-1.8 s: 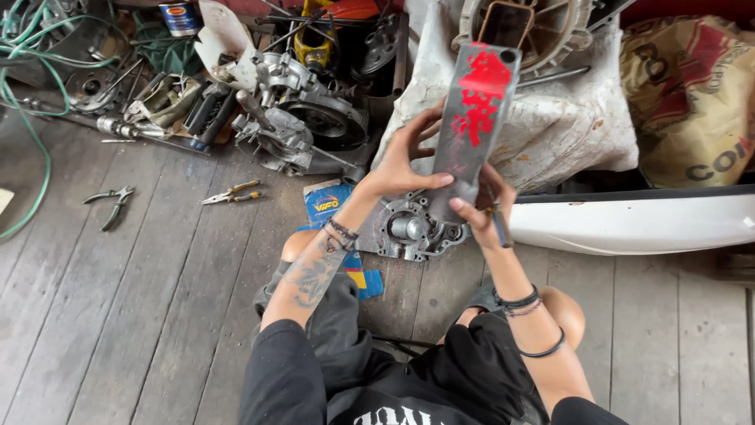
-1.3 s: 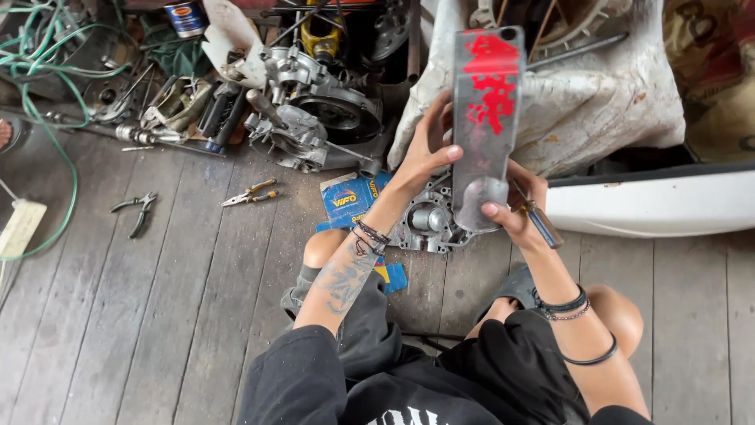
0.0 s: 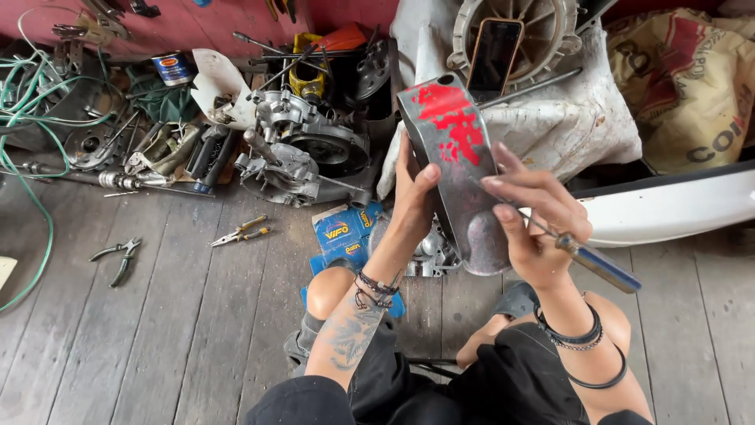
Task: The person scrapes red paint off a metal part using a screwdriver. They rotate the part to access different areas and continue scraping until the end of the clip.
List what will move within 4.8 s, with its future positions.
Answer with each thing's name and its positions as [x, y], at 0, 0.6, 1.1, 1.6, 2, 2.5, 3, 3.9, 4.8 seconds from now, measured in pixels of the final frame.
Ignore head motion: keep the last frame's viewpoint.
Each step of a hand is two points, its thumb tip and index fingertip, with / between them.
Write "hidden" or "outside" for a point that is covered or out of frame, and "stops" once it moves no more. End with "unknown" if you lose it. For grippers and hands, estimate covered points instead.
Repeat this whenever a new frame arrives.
metal cover with red paint: [460, 171] [449, 171] [435, 174] [423, 172] [412, 175] [414, 178] [442, 195] [439, 179] [436, 177]
blue-handled screwdriver: [571, 246] [536, 249] [507, 239] [495, 225] [477, 219] [529, 193] [569, 227] [476, 260] [499, 258]
left hand: [436, 168]/[424, 118] [438, 182]/[418, 127] [436, 172]/[408, 130] [427, 171]/[395, 142] [419, 170]/[387, 148] [425, 179]/[384, 145] [420, 189]/[421, 146] [434, 183]/[415, 138] [431, 185]/[408, 133]
right hand: [506, 204]/[494, 184] [482, 198]/[498, 213] [467, 183]/[478, 207] [452, 177]/[461, 201] [439, 173]/[445, 189] [468, 158]/[484, 172] [539, 182]/[560, 184] [457, 224]/[469, 230] [461, 219]/[483, 230]

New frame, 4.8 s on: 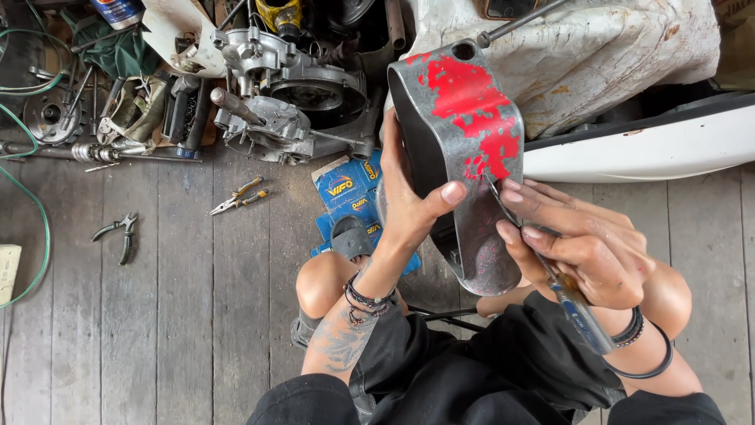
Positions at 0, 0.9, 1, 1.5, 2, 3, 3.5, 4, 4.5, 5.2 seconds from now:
metal cover with red paint: [462, 163] [447, 149] [449, 151] [453, 148] [444, 144] [445, 140] [430, 121] [421, 120] stops
blue-handled screwdriver: [557, 281] [524, 231] [524, 233] [536, 231] [522, 227] [538, 210] [526, 227] [533, 221] stops
left hand: [459, 184]/[419, 96] [459, 152]/[408, 100] [461, 153]/[409, 99] [463, 151]/[414, 99] [454, 140]/[410, 99] [466, 139]/[408, 97] [470, 166]/[377, 100] [455, 170]/[361, 108] [462, 166]/[363, 112] [463, 161]/[361, 98]
right hand: [500, 225]/[532, 242] [488, 169]/[503, 198] [489, 167]/[503, 197] [497, 169]/[510, 202] [487, 162]/[498, 192] [496, 147]/[508, 177] [494, 165]/[502, 194] [485, 167]/[494, 196] [485, 157]/[492, 184] [484, 162]/[499, 191]

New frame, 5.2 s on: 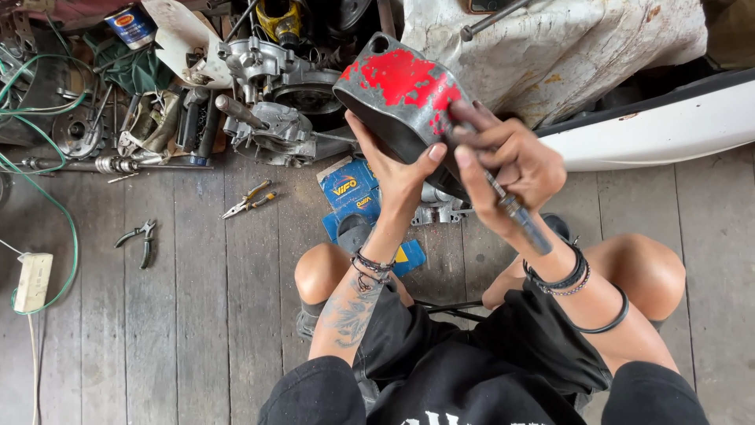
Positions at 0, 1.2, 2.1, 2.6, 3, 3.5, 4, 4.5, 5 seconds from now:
metal cover with red paint: [408, 112] [415, 115] [440, 146] [445, 160] stops
blue-handled screwdriver: [505, 198] [499, 198] [514, 196] [533, 192] [526, 205] [519, 205] [515, 194] [529, 193] [527, 201]
left hand: [446, 148]/[350, 95] [447, 141]/[376, 98] [448, 141]/[404, 91] [448, 137]/[419, 97] [433, 122]/[424, 98] [431, 121]/[409, 100] [439, 123]/[425, 100] [441, 127]/[424, 103] [438, 127]/[414, 98]
right hand: [456, 142]/[474, 170] [454, 139]/[469, 165] [464, 140]/[480, 161] [486, 138]/[511, 161] [469, 157]/[499, 182] [464, 156]/[490, 181] [471, 138]/[491, 161] [475, 141]/[502, 164] [473, 148]/[497, 169]

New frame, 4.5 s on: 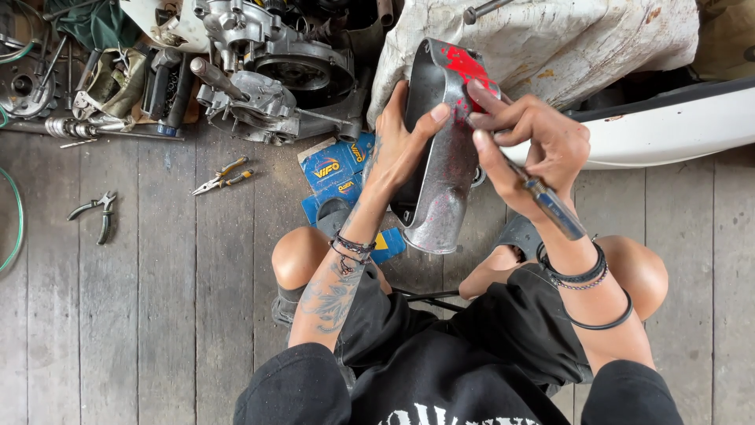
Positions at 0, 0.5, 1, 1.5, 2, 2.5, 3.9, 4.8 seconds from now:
metal cover with red paint: [441, 145] [441, 144] [441, 143] [434, 119] [412, 161] [415, 163] [386, 165] [397, 168]
blue-handled screwdriver: [533, 185] [531, 194] [525, 179] [614, 141] [478, 185] hidden hidden hidden
left hand: [442, 110]/[422, 83] [439, 109]/[412, 77] [443, 114]/[423, 78] [430, 112]/[393, 80] [425, 145]/[382, 131] [428, 152]/[387, 148] [397, 151]/[360, 146] [441, 158]/[461, 154]
right hand: [482, 127]/[507, 153] [479, 134]/[501, 159] [495, 111]/[511, 138] [595, 95]/[578, 91] [473, 192]/[477, 199] [445, 185]/[447, 176] [455, 159]/[454, 149] [457, 153]/[430, 138]

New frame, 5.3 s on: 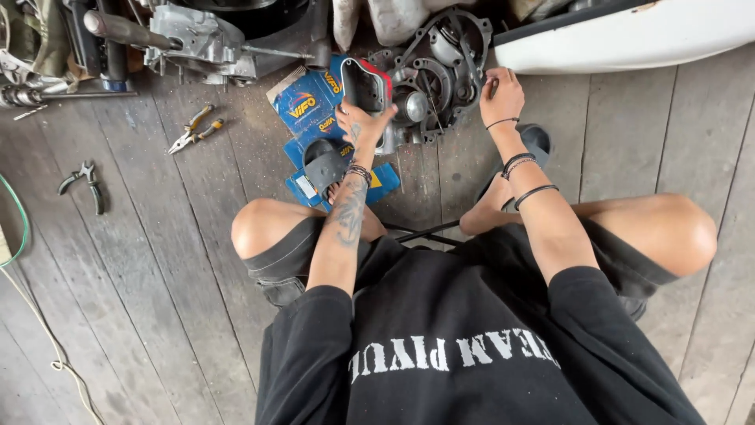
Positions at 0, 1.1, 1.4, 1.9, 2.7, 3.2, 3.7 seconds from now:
metal cover with red paint: [368, 97] [401, 110] [392, 118] [393, 99] [394, 105] [401, 89] [373, 92]
flat metal scraper blade: [493, 87] [476, 65] [462, 111] [488, 58] [458, 96] [498, 48] [461, 92]
left hand: [392, 109]/[345, 99] [401, 138]/[367, 84] [395, 138]/[364, 86] [401, 130]/[372, 81] [395, 132]/[360, 69] [397, 131]/[371, 72] [379, 130]/[337, 65]
right hand: [492, 85]/[486, 78] [435, 120]/[479, 80] [431, 121]/[482, 85] [435, 105]/[486, 70] [426, 121]/[471, 84] [441, 95]/[488, 63] [423, 116]/[476, 85]

